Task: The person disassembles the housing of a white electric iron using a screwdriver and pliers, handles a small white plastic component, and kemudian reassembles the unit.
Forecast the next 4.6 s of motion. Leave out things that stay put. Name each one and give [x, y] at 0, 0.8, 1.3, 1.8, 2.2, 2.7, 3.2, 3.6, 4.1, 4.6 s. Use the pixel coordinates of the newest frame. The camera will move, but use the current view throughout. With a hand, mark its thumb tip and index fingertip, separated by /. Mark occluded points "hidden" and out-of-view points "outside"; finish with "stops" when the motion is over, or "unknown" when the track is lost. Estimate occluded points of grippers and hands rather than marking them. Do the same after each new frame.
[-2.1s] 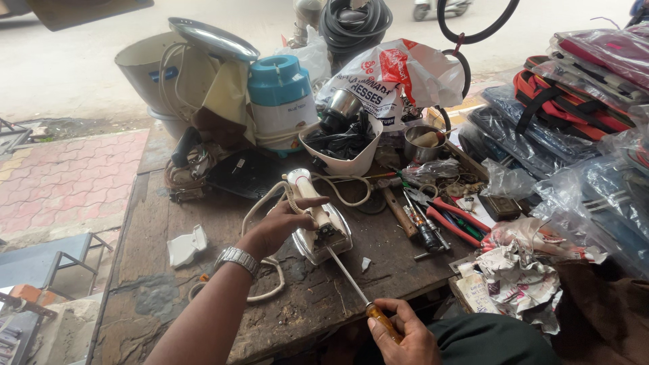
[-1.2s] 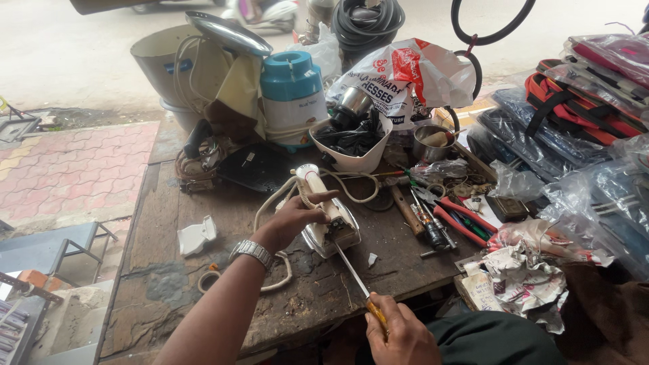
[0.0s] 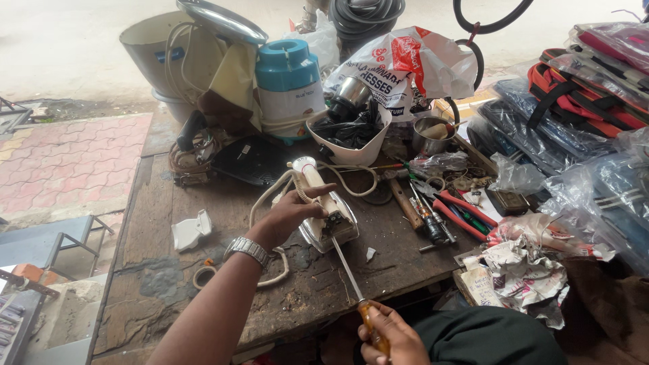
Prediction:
right hand: [375, 309]/[367, 307] [384, 306]/[365, 292] [368, 316]/[370, 286] [369, 318]/[388, 290] [366, 312]/[388, 290] [370, 309]/[389, 299] [376, 307]/[377, 293] [379, 300]/[357, 308] [384, 302]/[361, 309] [382, 296]/[365, 310]

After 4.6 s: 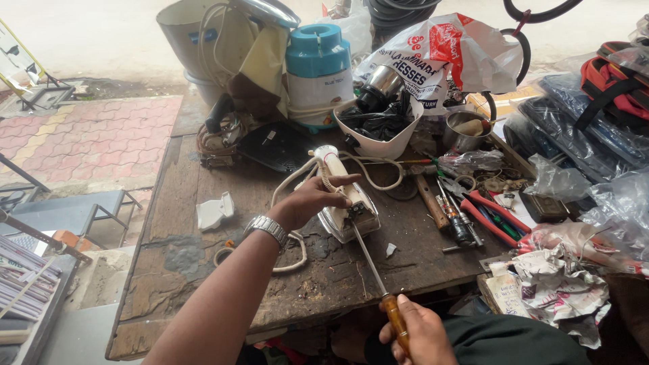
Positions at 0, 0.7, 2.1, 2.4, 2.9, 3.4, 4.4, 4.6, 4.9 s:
long screwdriver with amber handle: [382, 289] [386, 287] [383, 287] [380, 292] [386, 290] [398, 281] [478, 291] [498, 335] [449, 353]
left hand: [349, 205]/[358, 178] [350, 206]/[358, 178] [348, 206]/[357, 179] [348, 206]/[357, 180] [348, 208]/[357, 179] [349, 215]/[329, 180] [361, 317]/[339, 289] [358, 318]/[336, 290] [354, 321]/[334, 294]
right hand: [400, 294]/[381, 306] [385, 300]/[398, 296] [391, 296]/[393, 304] [398, 293]/[387, 307] [384, 309]/[403, 300] [397, 304]/[415, 300] [455, 317]/[465, 323] [463, 338]/[469, 344] [436, 344]/[437, 349]

